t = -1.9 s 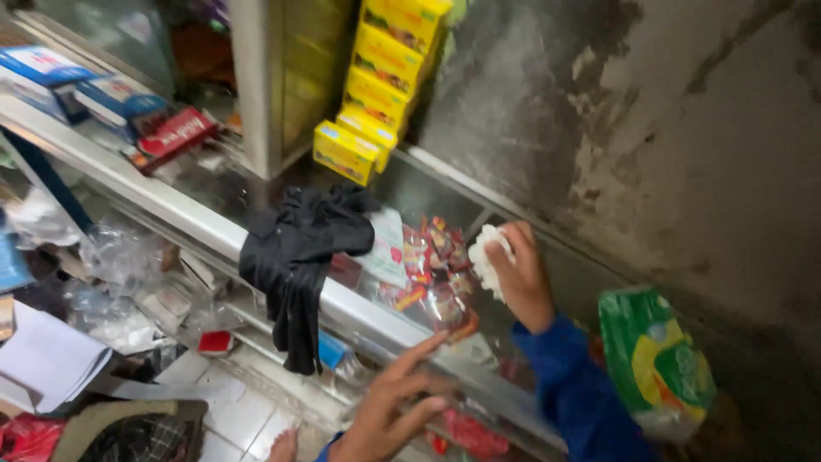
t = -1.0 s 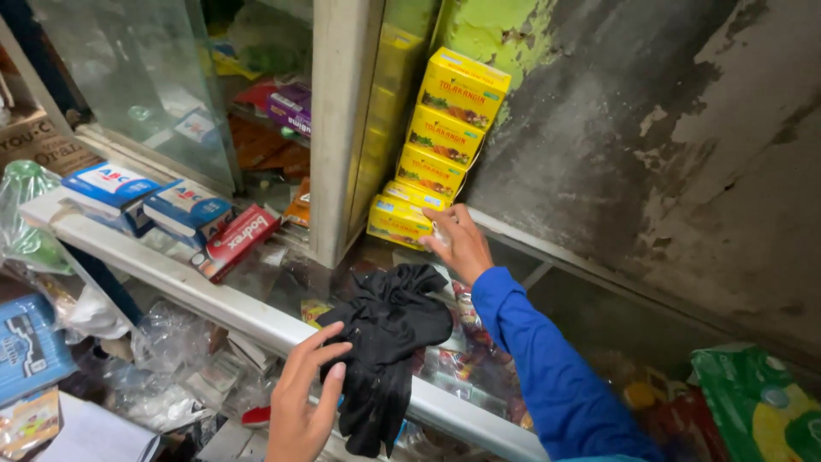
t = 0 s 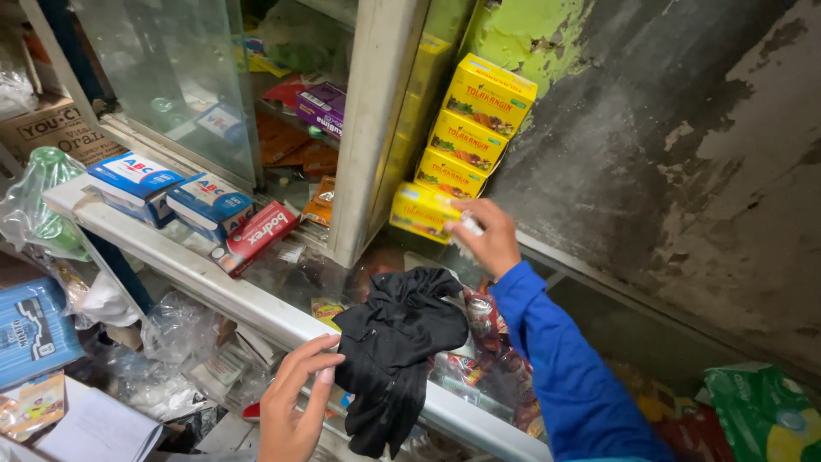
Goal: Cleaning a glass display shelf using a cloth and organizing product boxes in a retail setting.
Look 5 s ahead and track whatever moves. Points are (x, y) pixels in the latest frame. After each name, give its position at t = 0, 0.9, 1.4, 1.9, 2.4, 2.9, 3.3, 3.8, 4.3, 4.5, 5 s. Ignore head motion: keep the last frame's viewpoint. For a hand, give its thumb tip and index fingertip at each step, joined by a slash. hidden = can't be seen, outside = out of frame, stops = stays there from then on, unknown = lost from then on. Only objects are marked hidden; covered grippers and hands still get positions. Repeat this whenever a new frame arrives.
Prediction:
crumpled white tissue: (467, 226) (548, 375) outside outside hidden hidden hidden hidden outside outside (518, 359)
yellow Tolak Angin box: (426, 213) (425, 235) stops
left hand: (327, 369)/(345, 363) (518, 425)/(513, 380) outside outside outside outside outside outside outside outside outside
right hand: (450, 227)/(455, 206) (569, 366)/(563, 350) outside outside outside outside outside outside outside outside (532, 435)/(550, 376)

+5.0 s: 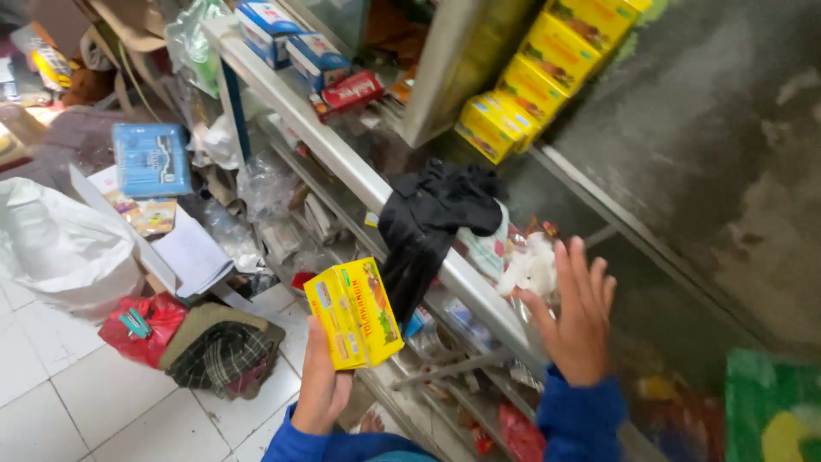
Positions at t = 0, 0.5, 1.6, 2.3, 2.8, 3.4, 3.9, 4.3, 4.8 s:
black cloth: (430, 225) (455, 250) (407, 243) (419, 239) (423, 246) (422, 245) (438, 223) (427, 230) (414, 220)
yellow Tolak Angin box: (354, 313) (306, 262) (283, 233) (261, 228) (282, 231) (287, 227) (294, 238) (297, 227) (283, 231)
left hand: (313, 320)/(336, 295) (272, 255)/(308, 251) (275, 225)/(313, 239) (254, 219)/(317, 228) (279, 244)/(305, 238) (281, 240)/(305, 237) (285, 248)/(303, 217) (268, 231)/(301, 221) (283, 240)/(304, 241)
right hand: (526, 297)/(560, 254) (395, 322)/(417, 310) (298, 293)/(324, 264) (338, 292)/(339, 267) (318, 306)/(352, 289) (335, 302)/(356, 286) (331, 269)/(337, 255) (329, 266)/(345, 266) (320, 267)/(332, 236)

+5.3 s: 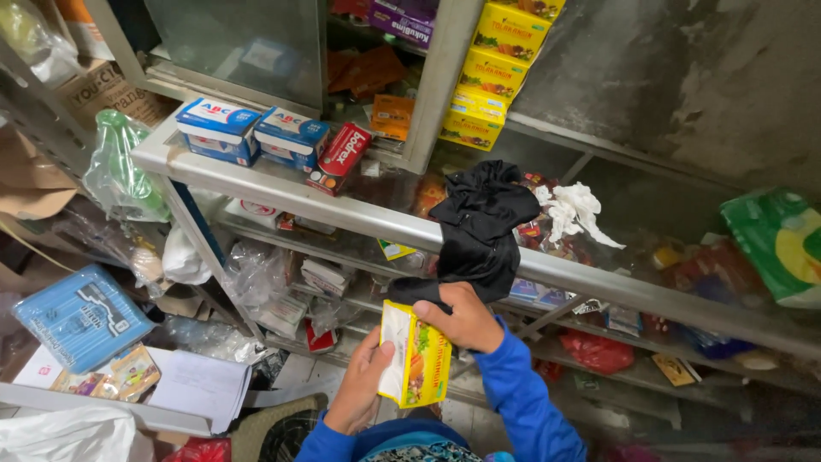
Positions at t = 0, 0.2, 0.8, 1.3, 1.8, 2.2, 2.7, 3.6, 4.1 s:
crumpled white tissue: (572, 210) (572, 210) (572, 210) (572, 210) (572, 210) (572, 210) (553, 200) (419, 289) (410, 281)
yellow Tolak Angin box: (416, 354) (412, 350) (394, 292) (395, 301) (406, 302) (400, 300) (398, 302) (425, 296) (428, 323)
left hand: (394, 342)/(407, 324) (390, 340)/(403, 320) (385, 310)/(377, 286) (375, 314)/(386, 286) (392, 314)/(381, 283) (384, 311)/(383, 280) (371, 304)/(391, 284) (418, 304)/(423, 285) (403, 304)/(417, 285)
right hand: (418, 305)/(411, 300) (445, 283)/(447, 293) (462, 338)/(457, 331) (464, 278)/(459, 305) (472, 294)/(454, 313) (433, 330)/(431, 315) (550, 220)/(554, 196) (423, 337)/(416, 291) (436, 299)/(422, 265)

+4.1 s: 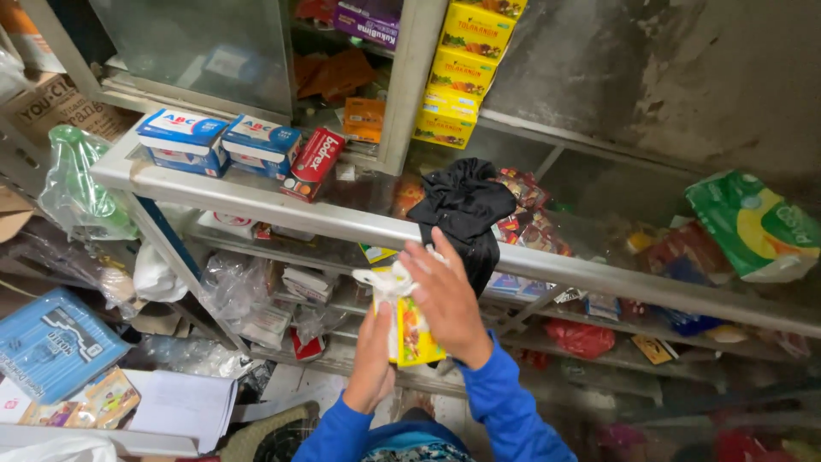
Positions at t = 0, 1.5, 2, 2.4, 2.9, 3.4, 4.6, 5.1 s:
crumpled white tissue: (391, 282) (520, 319) (604, 286) (618, 265) (609, 264) (581, 324) (612, 277) (606, 221)
yellow Tolak Angin box: (413, 323) (484, 318) (547, 306) (567, 273) (552, 269) (505, 266) (555, 274) (542, 278)
left hand: (387, 306)/(401, 286) (462, 283)/(487, 265) (520, 274)/(531, 249) (546, 293)/(546, 280) (556, 286)/(516, 235) (462, 249)/(504, 240) (524, 255)/(513, 226) (530, 249)/(513, 217)
right hand: (419, 299)/(403, 265) (514, 335)/(500, 300) (570, 303)/(572, 255) (555, 299)/(602, 268) (591, 264)/(568, 257) (588, 336)/(556, 314) (559, 311)/(589, 285) (567, 278)/(561, 245)

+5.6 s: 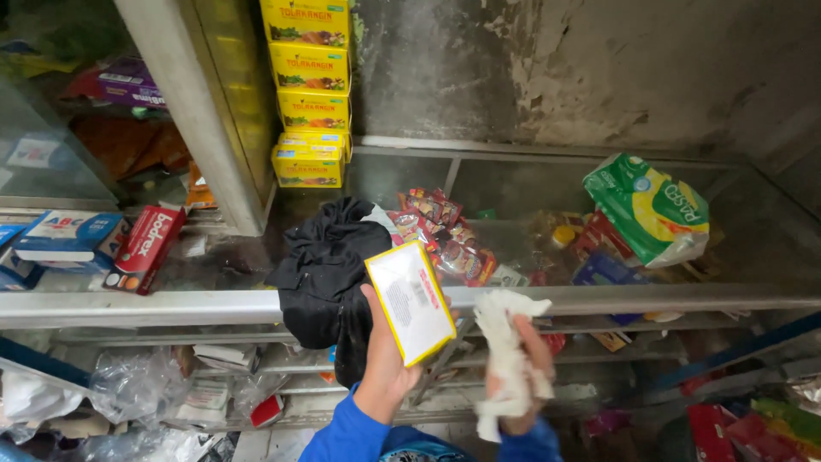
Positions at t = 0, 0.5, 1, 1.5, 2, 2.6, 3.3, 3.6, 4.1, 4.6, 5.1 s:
crumpled white tissue: (504, 353) (473, 345) (512, 319) (488, 302) (492, 329) (436, 290) (446, 296) (443, 308) (500, 340) (486, 356) (485, 324)
yellow Tolak Angin box: (410, 303) (431, 298) (440, 302) (452, 321) (469, 286) (481, 294) (502, 296) (492, 308) (470, 304) (467, 303) (435, 297)
left hand: (364, 290)/(425, 271) (385, 299)/(440, 270) (401, 294)/(394, 241) (448, 352)/(451, 271) (426, 309)/(435, 272) (453, 327)/(449, 330) (441, 323)/(451, 312) (436, 318)/(418, 324) (414, 310)/(419, 273) (405, 303)/(421, 285) (398, 295)/(412, 280)
right hand: (532, 338)/(554, 378) (467, 353)/(477, 302) (525, 334)/(519, 291) (457, 329)/(458, 270) (510, 281)/(489, 253) (462, 312)/(465, 291) (495, 293)/(477, 274) (502, 305)/(479, 280) (523, 315)/(502, 283) (491, 340)/(518, 306) (455, 344)/(473, 326)

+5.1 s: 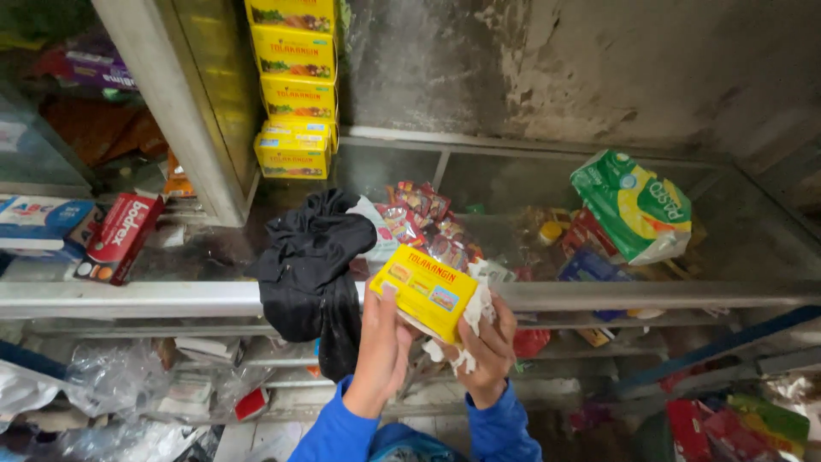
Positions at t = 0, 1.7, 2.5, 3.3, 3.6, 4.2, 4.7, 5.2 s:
crumpled white tissue: (472, 321) (412, 274) (406, 372) (399, 233) (421, 90) (372, 43) (354, 52) (350, 157)
yellow Tolak Angin box: (422, 293) (392, 343) (336, 310) (326, 161) (354, 2) outside outside outside
left hand: (384, 290)/(399, 275) (366, 299)/(388, 293) (301, 275)/(327, 239) (319, 186)/(307, 159) (313, 41)/outside (301, 23)/outside (296, 25)/outside (361, 176)/(344, 128)
right hand: (442, 341)/(460, 322) (422, 325)/(423, 292) (397, 380)/(427, 329) (389, 210)/(406, 141) (396, 25)/outside outside outside (376, 136)/(354, 110)

